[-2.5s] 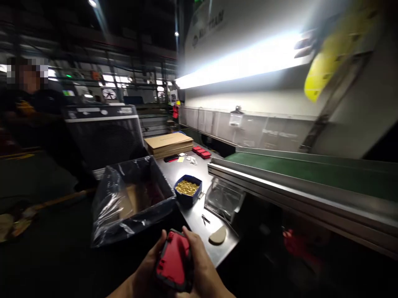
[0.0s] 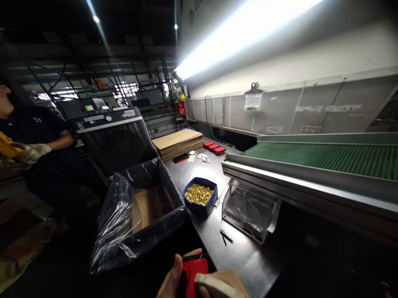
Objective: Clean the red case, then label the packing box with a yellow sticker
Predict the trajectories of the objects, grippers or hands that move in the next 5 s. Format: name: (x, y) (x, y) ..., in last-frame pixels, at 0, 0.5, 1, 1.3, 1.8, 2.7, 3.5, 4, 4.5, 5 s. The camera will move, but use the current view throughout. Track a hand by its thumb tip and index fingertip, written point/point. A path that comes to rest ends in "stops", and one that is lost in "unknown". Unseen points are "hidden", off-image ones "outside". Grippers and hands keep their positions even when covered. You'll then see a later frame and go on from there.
red case with black trim: (195, 273) (198, 278) (196, 285) (201, 289) outside (201, 296) (203, 296) outside (194, 297) outside
beige half-round felt pad: hidden hidden hidden (253, 276) (251, 256) (249, 259) (242, 258) stops
left hand: (178, 251)/(196, 252) (182, 248)/(199, 243) (181, 247)/(199, 246) (182, 240)/(212, 255) (179, 244)/(216, 257) (179, 240)/(212, 257) outside/(198, 242) outside/(197, 258) outside/(188, 251) outside/(191, 256)

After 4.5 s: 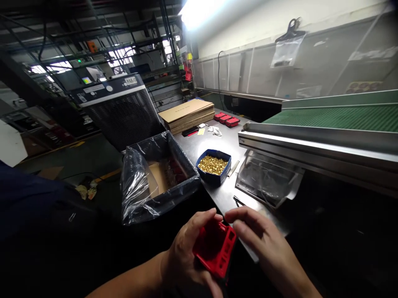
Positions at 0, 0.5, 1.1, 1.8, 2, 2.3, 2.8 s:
red case with black trim: (216, 247) (214, 254) (206, 243) (205, 240) (206, 239) (203, 251) (196, 251)
metal nail clippers: (239, 202) (239, 202) (239, 202) (239, 202) (239, 202) (239, 202) (224, 202)
left hand: outside/(209, 213) outside/(212, 217) outside/(203, 211) outside/(200, 210) outside/(203, 211) outside/(201, 218) outside/(198, 218)
right hand: (230, 219)/(226, 216) (227, 227)/(225, 237) (229, 193)/(223, 197) (225, 213)/(210, 219) (228, 200)/(228, 201) (238, 198)/(243, 199) (224, 203)/(221, 201)

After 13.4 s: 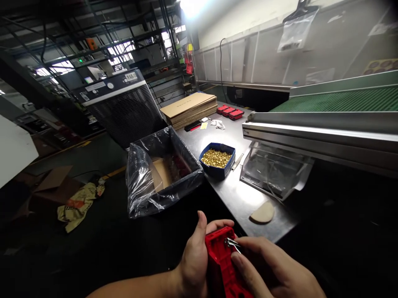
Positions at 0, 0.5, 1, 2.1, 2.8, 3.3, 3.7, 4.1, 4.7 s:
red case with black trim: (225, 263) (226, 260) (232, 267) (227, 269) (233, 269) (249, 269) (258, 280) (257, 283) (259, 287)
metal nail clippers: hidden hidden (234, 243) (224, 247) (243, 237) (259, 231) (271, 226) (261, 227) (256, 228)
left hand: (199, 209)/(231, 224) (201, 211)/(235, 225) (205, 209)/(237, 228) (203, 209)/(240, 240) (204, 210)/(240, 238) (220, 226)/(232, 226) outside/(261, 252) outside/(240, 267) outside/(248, 272)

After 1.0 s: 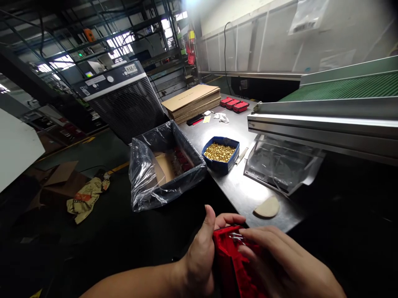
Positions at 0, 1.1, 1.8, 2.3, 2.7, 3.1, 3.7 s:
red case with black trim: (235, 262) (230, 262) (237, 263) (254, 264) (263, 276) (262, 278) (264, 282)
metal nail clippers: (238, 238) (227, 241) (247, 231) (265, 226) (277, 221) (267, 222) (261, 223)
left hand: (208, 203)/(241, 222) (205, 204)/(244, 234) (207, 204)/(243, 232) (223, 221)/(236, 220) outside/(267, 248) outside/(244, 261) outside/(252, 266)
right hand: (247, 252)/(238, 237) (241, 254)/(232, 240) (253, 247)/(249, 232) unknown

